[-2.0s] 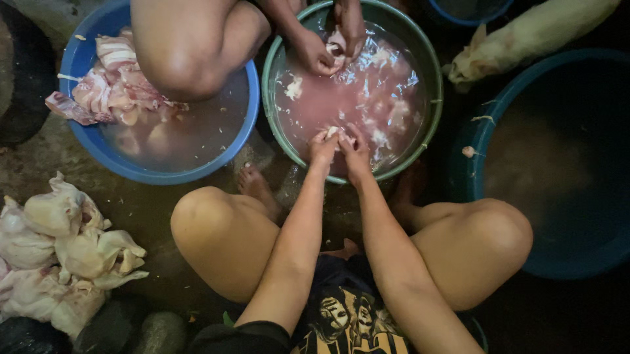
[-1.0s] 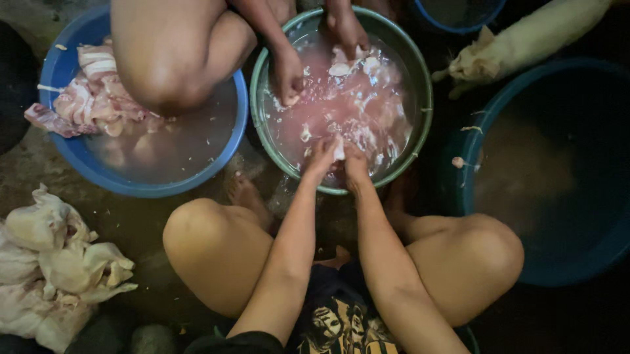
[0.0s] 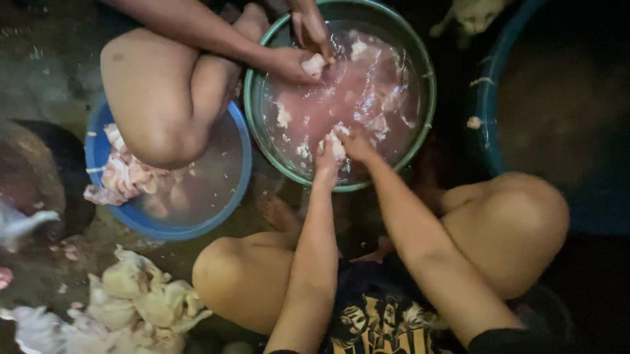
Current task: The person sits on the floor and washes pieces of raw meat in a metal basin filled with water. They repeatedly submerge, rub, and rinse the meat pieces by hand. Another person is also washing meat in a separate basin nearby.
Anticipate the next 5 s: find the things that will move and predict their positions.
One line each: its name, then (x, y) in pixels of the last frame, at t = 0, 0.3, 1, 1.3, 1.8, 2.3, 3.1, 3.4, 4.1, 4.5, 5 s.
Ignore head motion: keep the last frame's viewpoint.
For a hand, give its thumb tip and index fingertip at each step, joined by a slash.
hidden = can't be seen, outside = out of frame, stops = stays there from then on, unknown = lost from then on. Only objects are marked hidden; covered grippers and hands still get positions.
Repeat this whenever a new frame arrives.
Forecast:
pale raw meat piece: (337, 144) (344, 143) (334, 146) (342, 146) (338, 149) (332, 143) (352, 144) (430, 88) (613, 122) (613, 122) hidden
left hand: (331, 132)/(336, 135) (335, 134)/(339, 131) (330, 134)/(331, 133) (350, 139)/(352, 134) (326, 136)/(323, 133) (329, 135)/(330, 132) (333, 126)/(346, 127) (323, 133)/(333, 134) (345, 129)/(349, 130) (344, 128)/(348, 129) (349, 136)/(346, 128)
right hand: (334, 129)/(336, 134) (351, 123)/(344, 130) (341, 131)/(333, 135) (345, 128)/(332, 130) (359, 129)/(352, 126) (333, 132)/(327, 127) (349, 138)/(348, 128) (447, 96)/(466, 83) (495, 107)/(483, 105) (565, 90)/(550, 82) (372, 118)/(379, 111)

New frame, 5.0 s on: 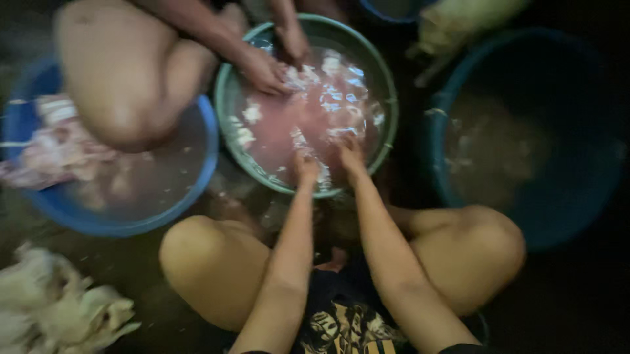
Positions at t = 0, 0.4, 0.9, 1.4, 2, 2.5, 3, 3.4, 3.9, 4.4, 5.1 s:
pale raw meat strip: hidden hidden (297, 157) (322, 149) (311, 141) (297, 144) (324, 150) (281, 143) (321, 157) (332, 159) (308, 159)
left hand: (312, 148)/(309, 140) (295, 149)/(287, 143) (292, 140)/(299, 143) (311, 140)/(313, 146) (310, 141)/(307, 140) (298, 138)/(301, 138) (324, 149)/(321, 146) (289, 139)/(292, 144) (324, 161)/(324, 149) (326, 165)/(325, 154) (318, 149)/(308, 150)
right hand: (335, 134)/(341, 129) (292, 143)/(290, 153) (302, 145)/(300, 152) (321, 143)/(318, 141) (317, 142)/(321, 136) (319, 143)/(317, 142) (331, 144)/(324, 142) (341, 135)/(340, 133) (322, 140)/(326, 145) (353, 122)/(346, 130) (314, 137)/(315, 146)

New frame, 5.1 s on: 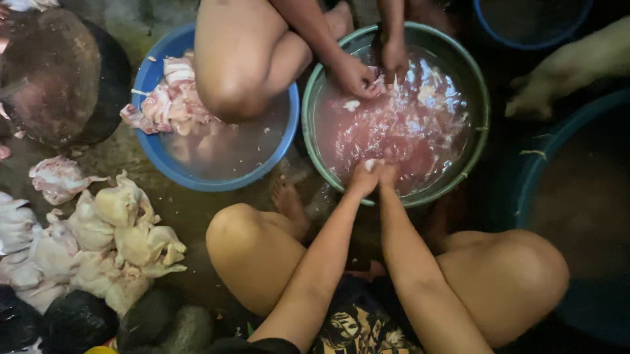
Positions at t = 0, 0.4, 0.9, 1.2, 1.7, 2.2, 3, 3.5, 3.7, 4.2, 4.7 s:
pale raw meat strip: (371, 165) (386, 174) (380, 162) (390, 173) (389, 157) (370, 160) (383, 166) (384, 158) (377, 166) (381, 169) (380, 173)
left hand: (385, 159)/(373, 157) (382, 155)/(376, 161) (381, 158)/(376, 161) (386, 162)/(381, 160) (381, 157)/(379, 157) (359, 149)/(360, 150) (381, 158)/(380, 161) (386, 159)/(386, 163) (386, 165)/(382, 165) (380, 157)/(390, 163) (379, 160)/(377, 160)
right hand: (383, 145)/(382, 154) (417, 146)/(408, 153) (392, 142)/(396, 150) (426, 145)/(414, 155) (398, 147)/(391, 151) (396, 150)/(394, 143) (404, 145)/(392, 142) (393, 157)/(387, 156) stops

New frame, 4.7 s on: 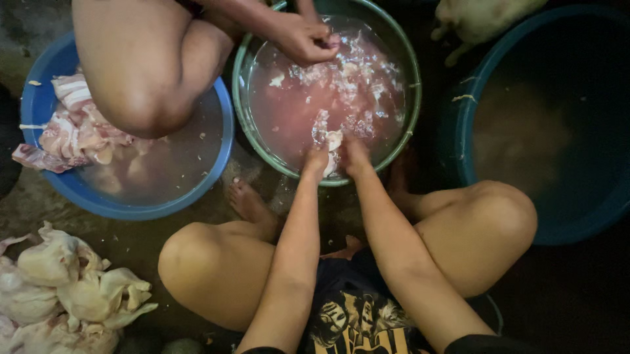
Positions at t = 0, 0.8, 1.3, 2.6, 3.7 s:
left hand: (328, 137)/(327, 138) (335, 141)/(330, 135) (326, 144)/(322, 135) (336, 144)/(337, 153) (331, 145)/(335, 144)
right hand: (340, 129)/(338, 128) (330, 134)/(322, 134) (321, 144)/(311, 140) (350, 119)/(346, 117) (326, 127)/(315, 132)

